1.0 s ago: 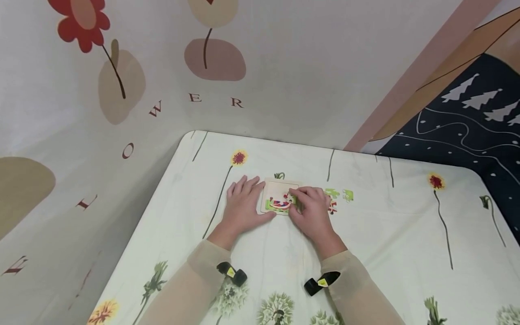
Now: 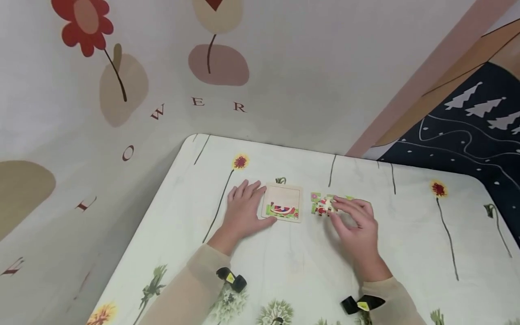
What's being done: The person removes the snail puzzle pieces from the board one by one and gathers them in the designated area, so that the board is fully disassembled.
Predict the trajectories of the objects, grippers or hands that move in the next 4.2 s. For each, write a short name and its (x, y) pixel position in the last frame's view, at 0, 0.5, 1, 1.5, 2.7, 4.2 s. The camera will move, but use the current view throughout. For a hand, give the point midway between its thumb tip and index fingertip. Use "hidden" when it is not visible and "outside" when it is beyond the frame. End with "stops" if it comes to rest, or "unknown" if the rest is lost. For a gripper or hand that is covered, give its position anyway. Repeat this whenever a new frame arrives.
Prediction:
white, red and green edge puzzle piece: (329, 203) (348, 212) (349, 214) stops
right hand: (324, 211) (345, 216) (348, 217) (348, 214) (263, 207) (261, 207)

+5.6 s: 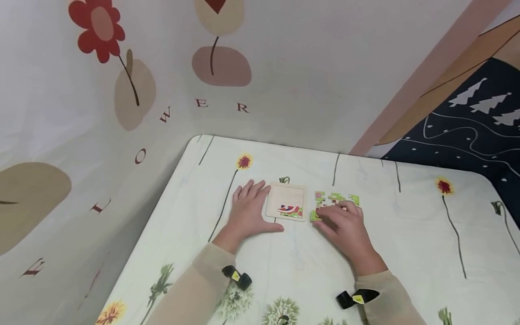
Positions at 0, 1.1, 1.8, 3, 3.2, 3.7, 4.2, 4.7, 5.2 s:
right hand: (309, 220) (312, 228) (306, 216) (279, 212) (279, 212) (280, 211) (279, 212) (279, 212) (287, 213)

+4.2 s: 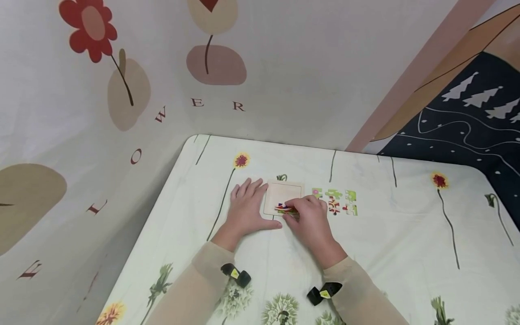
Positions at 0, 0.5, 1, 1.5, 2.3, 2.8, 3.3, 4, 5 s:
red and purple striped puzzle piece: (284, 208) (284, 209) (290, 208) (313, 213) (332, 220) (335, 220) stops
right hand: (277, 210) (277, 210) (284, 210) (308, 216) (330, 223) (331, 223) (323, 220) (287, 219) (280, 211)

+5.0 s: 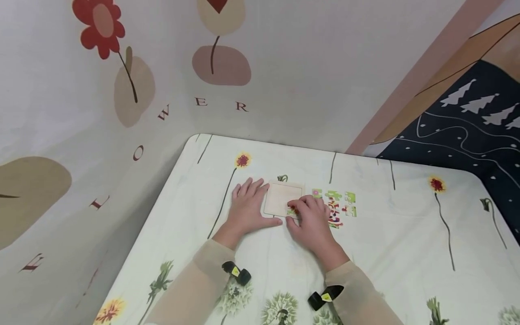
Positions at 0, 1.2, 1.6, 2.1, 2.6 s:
green corner puzzle piece with red spots: (292, 211) (302, 209) (324, 215) (354, 226) (353, 224)
right hand: (281, 211) (291, 209) (313, 214) (344, 228) (346, 226)

